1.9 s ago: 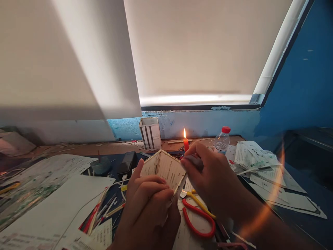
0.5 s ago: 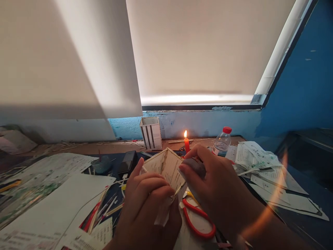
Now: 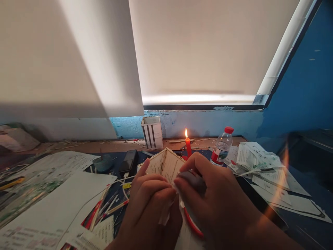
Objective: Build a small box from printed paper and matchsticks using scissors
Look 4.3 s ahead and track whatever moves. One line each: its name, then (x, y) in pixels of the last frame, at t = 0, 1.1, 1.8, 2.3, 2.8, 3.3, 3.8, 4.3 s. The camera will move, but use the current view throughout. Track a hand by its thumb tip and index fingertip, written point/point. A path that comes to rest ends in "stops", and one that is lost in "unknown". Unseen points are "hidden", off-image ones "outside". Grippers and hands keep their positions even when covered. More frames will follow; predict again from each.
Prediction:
printed paper and matchstick box: (164, 178) (166, 177) (166, 177) (167, 177) (166, 177) (159, 181) (152, 191) (156, 208)
grey-white paper strip: (191, 181) (196, 167) (196, 164) (198, 157) (206, 152) (201, 158) (248, 226) (253, 223)
left hand: (168, 195)/(176, 197) (169, 194)/(179, 197) (168, 192)/(176, 194) (167, 193)/(177, 195) (165, 193)/(173, 194) (167, 186)/(171, 175) (161, 188)/(168, 192) (167, 191)/(174, 185)
right hand: (185, 174)/(189, 176) (186, 172)/(191, 176) (187, 163)/(192, 165) (188, 162)/(191, 164) (196, 150)/(199, 151) (194, 154)/(193, 156) (218, 189)/(213, 193) outside/(223, 236)

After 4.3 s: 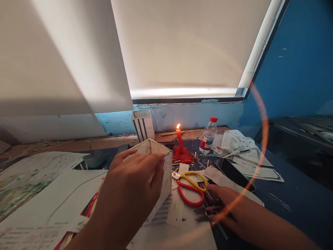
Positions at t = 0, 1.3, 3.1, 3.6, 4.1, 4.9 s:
printed paper and matchstick box: (153, 174) (152, 169) (154, 171) (155, 168) (157, 166) (157, 166)
slim pink craft knife: hidden (229, 184) (184, 184) (198, 169) (180, 187) (181, 185)
left hand: (161, 162)/(166, 158) (163, 175)/(160, 186) (162, 187)/(166, 193) unknown
right hand: (218, 212)/(206, 196) (241, 201)/(237, 197) (189, 193)/(189, 206) (196, 170)/(191, 179) (188, 194)/(188, 203) (187, 190)/(187, 203)

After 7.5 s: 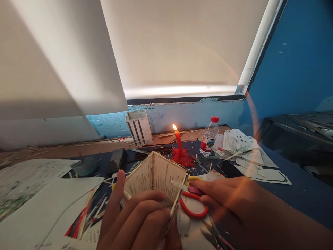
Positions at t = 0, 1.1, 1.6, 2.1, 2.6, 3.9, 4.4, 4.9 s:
printed paper and matchstick box: hidden (154, 187) (156, 187) (155, 190) (154, 192) (151, 193) (152, 193) (146, 199)
slim pink craft knife: (191, 190) (196, 185) (194, 182) (203, 176) (201, 189) (188, 194) (191, 192) (201, 176)
right hand: (201, 202)/(198, 212) (206, 193)/(191, 186) (208, 189)/(194, 181) (210, 185)/(197, 176) (212, 211)/(193, 192) (196, 212)/(186, 208) (204, 203)/(191, 202) (210, 196)/(198, 195)

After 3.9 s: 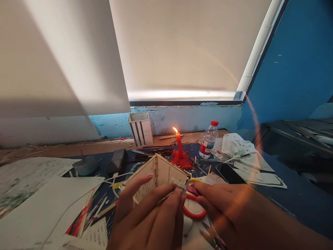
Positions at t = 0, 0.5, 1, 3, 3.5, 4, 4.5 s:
printed paper and matchstick box: (159, 186) (160, 186) (156, 190) hidden (157, 193) (164, 184) (157, 183)
slim pink craft knife: (191, 188) (193, 187) (203, 173) (193, 190) (213, 166) (207, 178) (192, 191)
right hand: (199, 203)/(190, 201) (206, 197)/(194, 196) (211, 191)/(200, 190) (205, 199)/(194, 203) (220, 176)/(211, 176) (215, 186)/(206, 196) (202, 206)/(182, 204)

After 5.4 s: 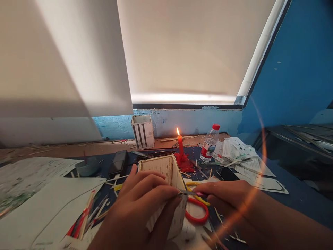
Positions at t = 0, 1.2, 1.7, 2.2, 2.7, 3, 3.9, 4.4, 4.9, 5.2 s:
printed paper and matchstick box: (162, 187) (164, 183) (165, 183) (166, 182) (167, 183) (165, 185) (157, 180) stops
slim pink craft knife: (198, 194) (195, 184) (190, 173) (192, 157) (193, 161) (193, 142) (187, 166) (184, 180) (190, 160) (184, 172)
left hand: (172, 200)/(179, 198) (171, 195)/(177, 196) (174, 195)/(179, 196) (172, 194)/(178, 195) (174, 198)/(180, 199) (173, 200)/(178, 203) (167, 195)/(170, 196) (168, 191)/(171, 197) (167, 191)/(169, 201) (168, 191)/(172, 198)
right hand: (206, 211)/(193, 205) (201, 190)/(192, 190) (196, 179)/(187, 175) (198, 162)/(189, 160) (181, 167)/(188, 173) (185, 146)/(187, 154) (194, 179)/(179, 167) (193, 190)/(178, 180) (197, 168)/(185, 164) (193, 176)/(181, 173)

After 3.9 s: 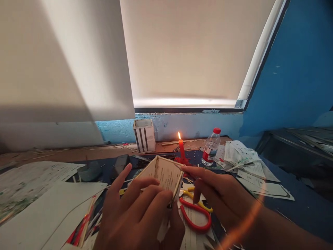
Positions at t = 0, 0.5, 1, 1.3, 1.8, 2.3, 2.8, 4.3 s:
slim pink craft knife: (188, 172) (185, 186) (192, 165) (186, 178) (188, 183) (199, 165) (200, 176) (186, 186)
right hand: (195, 185)/(181, 173) (194, 196)/(180, 186) (198, 174)/(186, 169) (194, 182)/(182, 179) (197, 187)/(184, 186) (201, 169)/(191, 167) (203, 182)/(191, 184) (191, 194)/(181, 193)

